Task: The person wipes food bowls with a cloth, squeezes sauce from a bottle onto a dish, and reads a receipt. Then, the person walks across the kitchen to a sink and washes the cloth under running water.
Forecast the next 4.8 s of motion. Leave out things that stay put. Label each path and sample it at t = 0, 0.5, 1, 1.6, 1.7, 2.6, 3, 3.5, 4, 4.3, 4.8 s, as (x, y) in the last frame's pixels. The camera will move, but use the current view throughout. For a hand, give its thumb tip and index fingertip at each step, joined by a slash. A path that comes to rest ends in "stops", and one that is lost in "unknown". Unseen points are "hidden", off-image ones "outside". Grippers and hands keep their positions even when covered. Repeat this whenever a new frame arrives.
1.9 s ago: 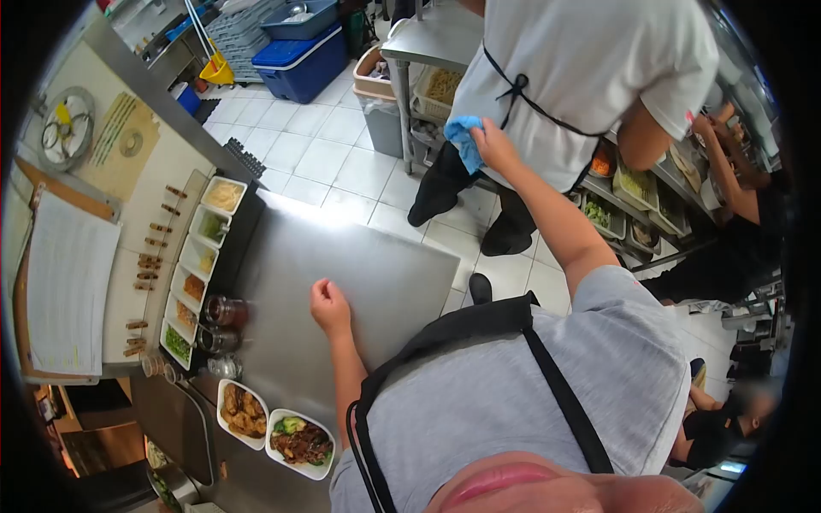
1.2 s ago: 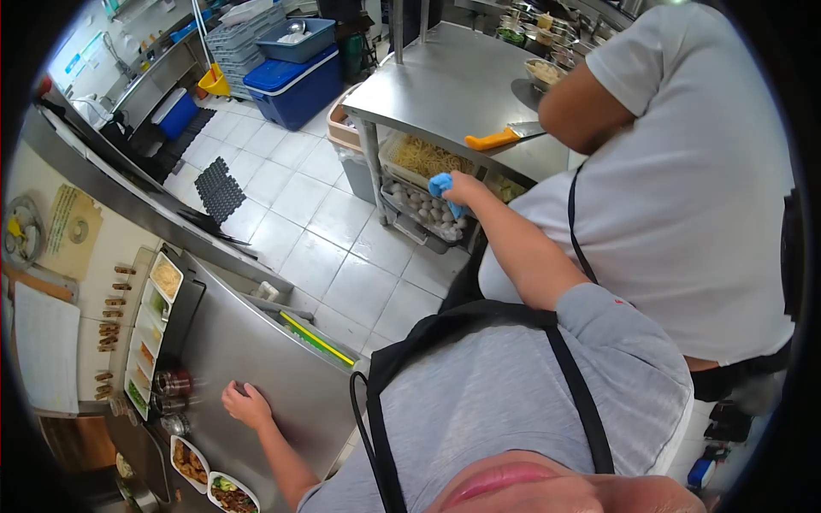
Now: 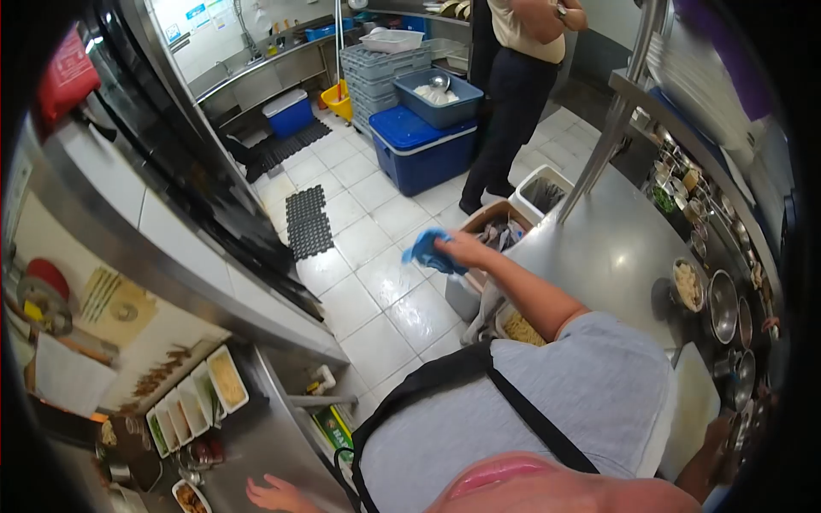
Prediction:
blue cleaning cloth: (432, 253) (463, 186) (557, 101) (521, 115) (536, 107) (434, 178) (399, 139) (365, 105) (342, 107) (330, 109) (312, 112)
left hand: (262, 479)/(249, 480) (327, 283)/(323, 274) (288, 232)/(285, 227) (320, 174)/(317, 171) (328, 155)/(325, 152) (342, 108)/(345, 105) (319, 107)/(321, 105) (299, 70)/(299, 68) (297, 68)/(300, 67) (258, 88)/(261, 90) (237, 96)/(239, 98)
right hand: (434, 244)/(431, 244) (475, 166)/(461, 174) (573, 90)/(568, 90) (533, 103)/(539, 108) (540, 94)/(560, 111) (444, 178)/(458, 179) (417, 177)/(422, 185) (366, 103)/(371, 105) (340, 88)/(341, 89) (323, 96)/(326, 97) (312, 105)/(317, 107)

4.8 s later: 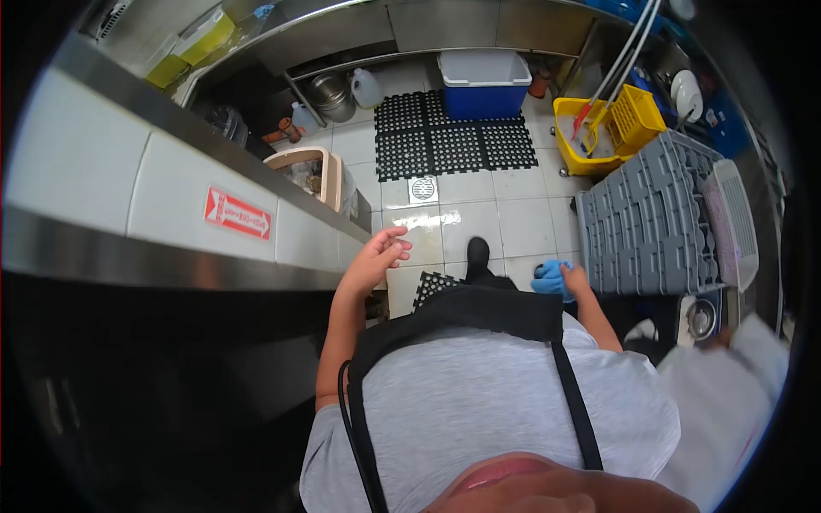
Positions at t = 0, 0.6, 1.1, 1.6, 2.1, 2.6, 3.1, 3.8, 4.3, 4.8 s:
blue cleaning cloth: (552, 278) (392, 93) (308, 46) (258, 20) (193, 30) (201, 27) (212, 38) outside outside outside
left hand: (400, 245)/(405, 233) (369, 96)/(394, 92) (291, 44)/(305, 37) (242, 19)/(255, 16) (183, 26)/(189, 24) (207, 25)/(198, 29) (216, 30)/(215, 36) outside outside outside
right hand: (561, 265)/(566, 265) (415, 92)/(396, 82) (411, 3)/(410, 7) outside outside (341, 6)/(349, 6) (328, 10)/(335, 10) outside outside outside

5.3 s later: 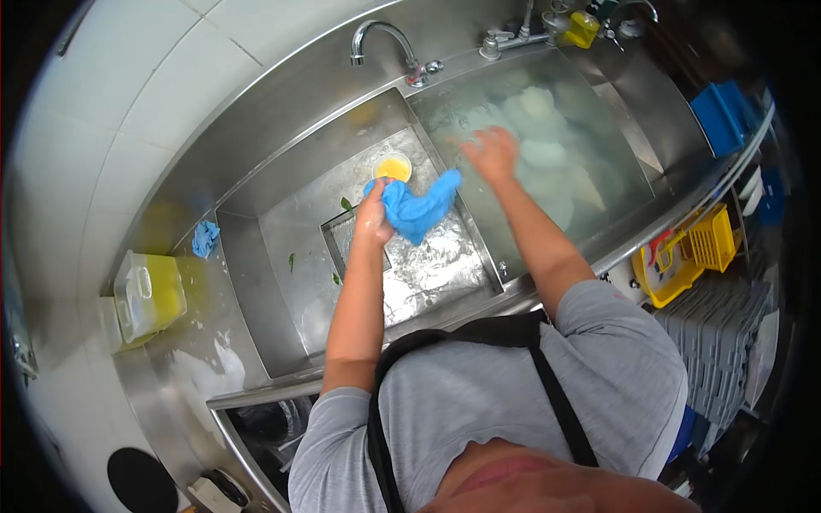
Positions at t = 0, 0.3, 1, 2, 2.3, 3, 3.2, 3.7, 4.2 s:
blue cleaning cloth: (414, 206) (427, 189) (381, 118) (394, 101) (380, 144) (365, 111) (358, 111) stops
left hand: (381, 179)/(395, 178) (428, 177)/(424, 171) (377, 83)/(370, 83) (350, 78)/(367, 81) (340, 88)/(356, 89) (344, 103)/(360, 94) (348, 99)/(364, 93) (351, 88)/(360, 86) (348, 88)/(366, 86)
right hand: (470, 148)/(477, 136) (451, 128)/(434, 127) (470, 123)/(473, 103) (336, 88)/(348, 98) (337, 84)/(344, 89) (347, 117)/(353, 109) (344, 105)/(359, 100) (346, 80)/(360, 77) (339, 106)/(348, 105)

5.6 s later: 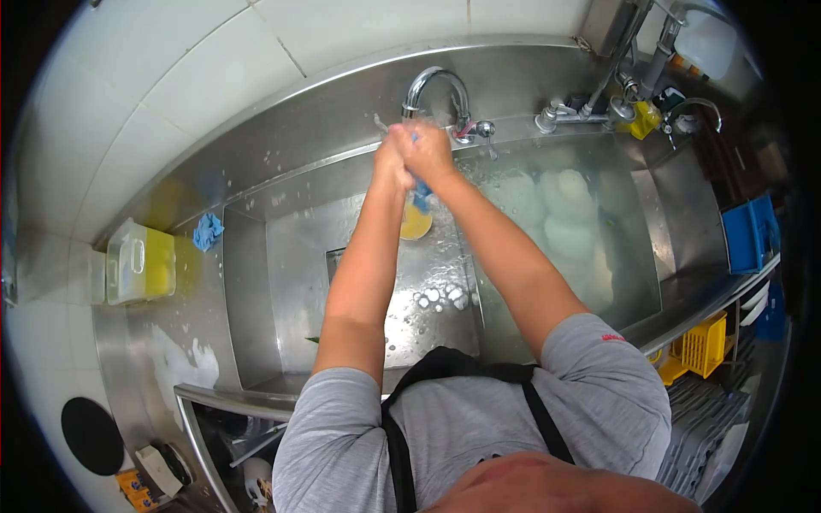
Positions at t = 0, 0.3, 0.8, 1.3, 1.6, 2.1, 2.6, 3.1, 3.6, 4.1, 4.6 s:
blue cleaning cloth: (419, 183) (422, 176) (412, 179) (420, 177) (414, 167) (401, 156) (411, 169) (387, 180) (415, 176) (440, 173) (398, 150)
left hand: (393, 122)/(412, 130) (396, 128)/(412, 134) (399, 160)/(400, 164) (400, 130)/(416, 132) (406, 144)/(412, 143) (397, 135)/(412, 131) (392, 134)/(410, 142) (393, 163)/(397, 156) (414, 162)/(411, 147) (391, 138)/(413, 139) (384, 145)/(403, 152)
right hand: (396, 132)/(403, 136) (412, 130)/(417, 130) (408, 165)/(414, 152) (402, 125)/(408, 133) (401, 152)/(399, 150) (372, 169)/(390, 166) (406, 138)/(420, 134) (390, 123)/(398, 128) (384, 129)/(383, 137) (374, 150)/(379, 155) (375, 164)/(388, 168)

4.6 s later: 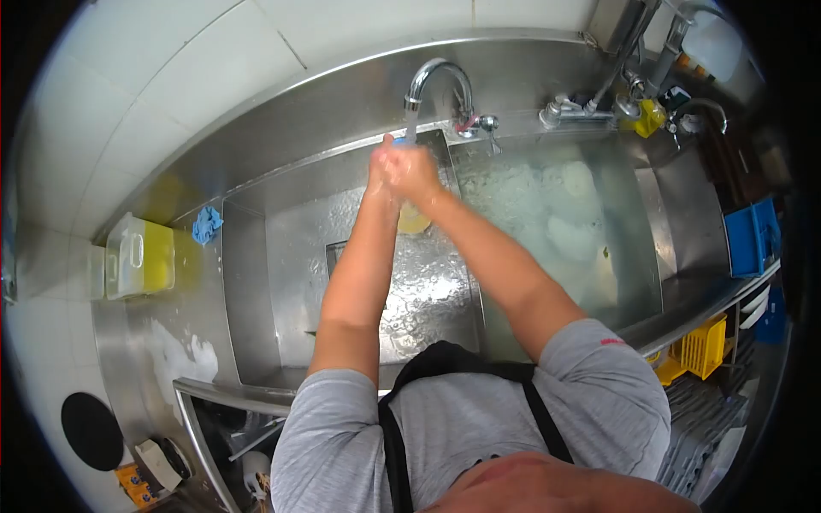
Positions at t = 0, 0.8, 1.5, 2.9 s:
blue cleaning cloth: (399, 144) (399, 165) (408, 158) (423, 174)
left hand: (386, 138)/(404, 146) (402, 137)/(422, 144) (397, 138)/(408, 139) (423, 161)/(414, 146)
right hand: (376, 158)/(389, 162) (361, 196)/(381, 187) (426, 121)/(435, 119) (392, 123)/(398, 129)

